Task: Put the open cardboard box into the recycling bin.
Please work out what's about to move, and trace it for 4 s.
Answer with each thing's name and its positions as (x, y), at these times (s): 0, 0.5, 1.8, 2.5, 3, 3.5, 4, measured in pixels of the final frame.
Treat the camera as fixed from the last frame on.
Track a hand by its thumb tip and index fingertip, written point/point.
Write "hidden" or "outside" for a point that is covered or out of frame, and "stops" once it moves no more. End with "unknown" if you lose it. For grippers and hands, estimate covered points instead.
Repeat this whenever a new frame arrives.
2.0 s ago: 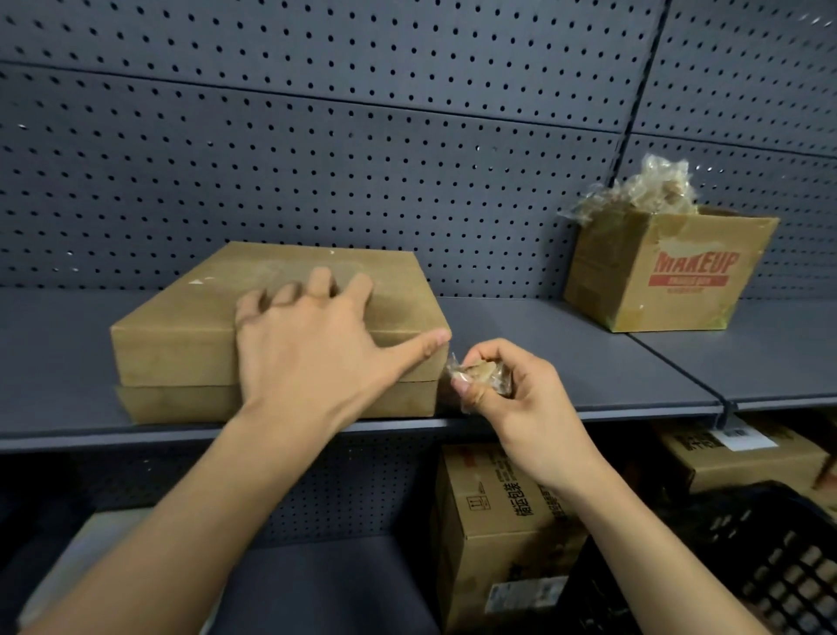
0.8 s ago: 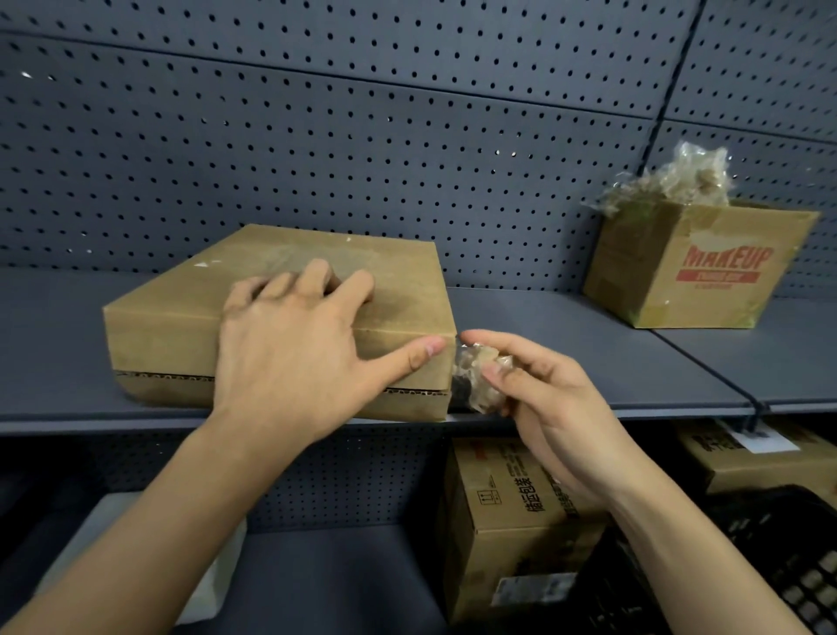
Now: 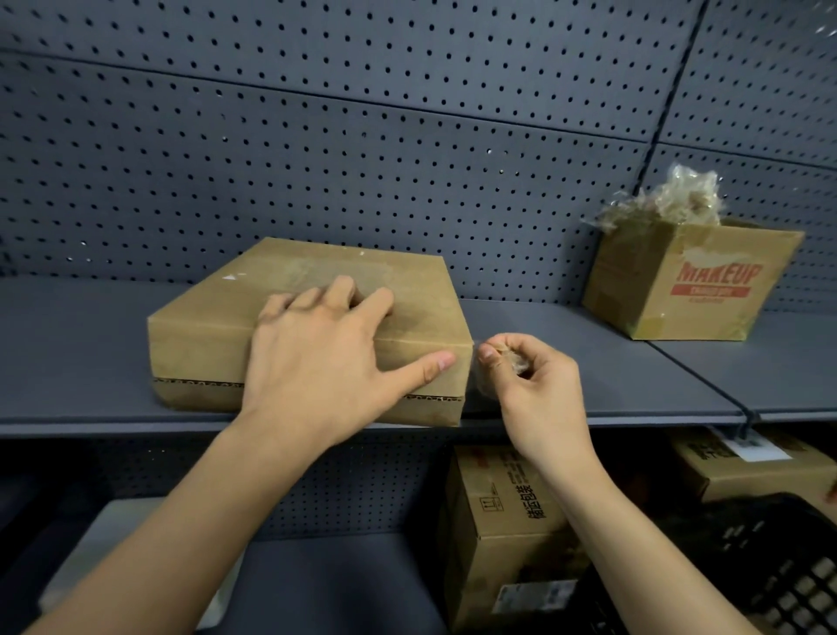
plain shallow cardboard box: (322, 322) (330, 325) (411, 299) (415, 295) (413, 296) (412, 308) (412, 306)
crumpled wad of clear tape: (504, 365) (546, 354) (694, 164) hidden hidden hidden hidden
left hand: (454, 348)/(385, 324) (471, 387)/(398, 318) (527, 336)/(489, 263) (524, 331)/(500, 257) (481, 357)/(480, 248) (406, 366)/(418, 280) (375, 307)/(378, 309)
right hand: (485, 347)/(480, 358) (552, 333)/(547, 342) (687, 168)/(699, 158) (663, 202)/(672, 208) (612, 211)/(619, 203) (510, 369)/(499, 311) (538, 303)/(523, 319)

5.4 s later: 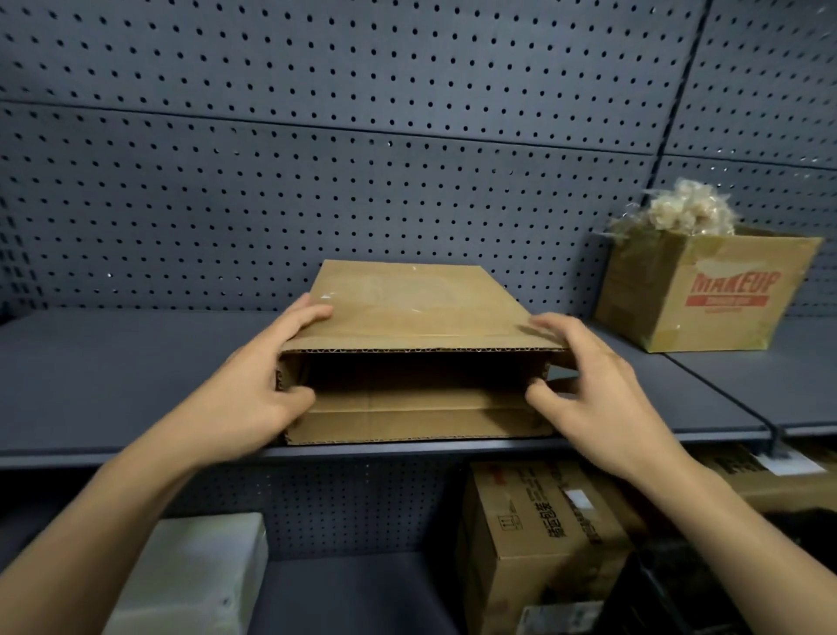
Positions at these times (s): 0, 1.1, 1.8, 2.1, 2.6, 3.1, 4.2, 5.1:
plain shallow cardboard box: (416, 344) (419, 335) (432, 237) (432, 242) (445, 178) (456, 321) (434, 352) (434, 351)
left hand: (310, 395)/(340, 303) (340, 309)/(342, 339) (333, 286)/(320, 216) (261, 161)/(291, 187) (222, 79)/(313, 150) (299, 283)/(328, 297) (382, 415)/(381, 331) (371, 313)/(332, 257)
right hand: (527, 381)/(523, 318) (497, 293)/(505, 321) (531, 268)/(542, 224) (620, 161)/(571, 197) (630, 96)/(580, 146) (620, 260)/(547, 277) (528, 400)/(506, 344) (541, 314)/(541, 286)

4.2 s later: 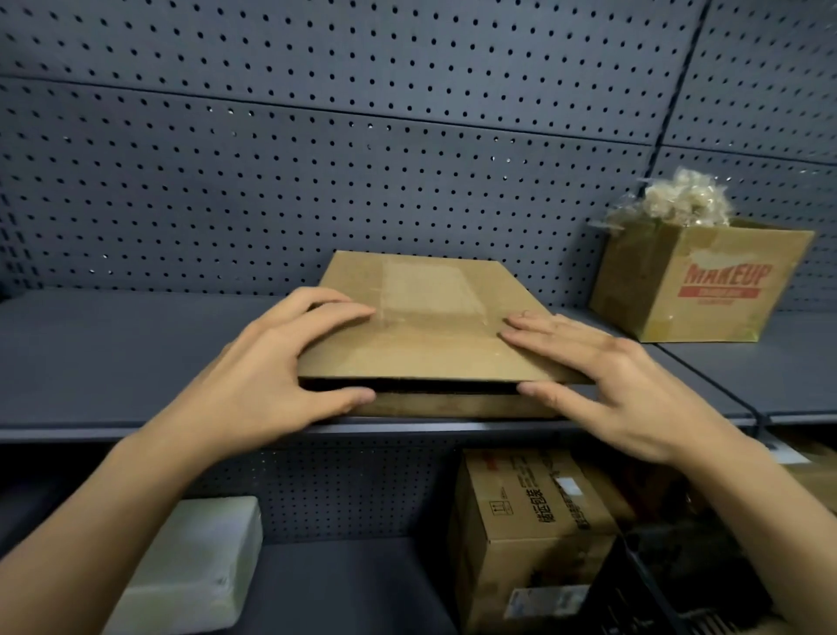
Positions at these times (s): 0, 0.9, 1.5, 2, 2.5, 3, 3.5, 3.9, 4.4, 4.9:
plain shallow cardboard box: (429, 334) (428, 332) (431, 335) (455, 341) (450, 351) (448, 367) (444, 371) (442, 366) (539, 327) outside
left hand: (376, 392)/(376, 312) (367, 293)/(329, 235) (357, 361)/(320, 236) (334, 383)/(399, 325) (398, 358)/(407, 358) (416, 405)/(396, 331) (396, 362)/(387, 317) (402, 355)/(362, 319) (481, 329)/(418, 241) outside/(823, 391)
right hand: (519, 380)/(500, 327) (535, 298)/(536, 270) (523, 368)/(578, 264) (593, 384)/(578, 328) (640, 306)/(590, 337) (486, 376)/(471, 338) (506, 342)/(502, 332) (514, 337)/(536, 328) (649, 299)/(677, 243) outside

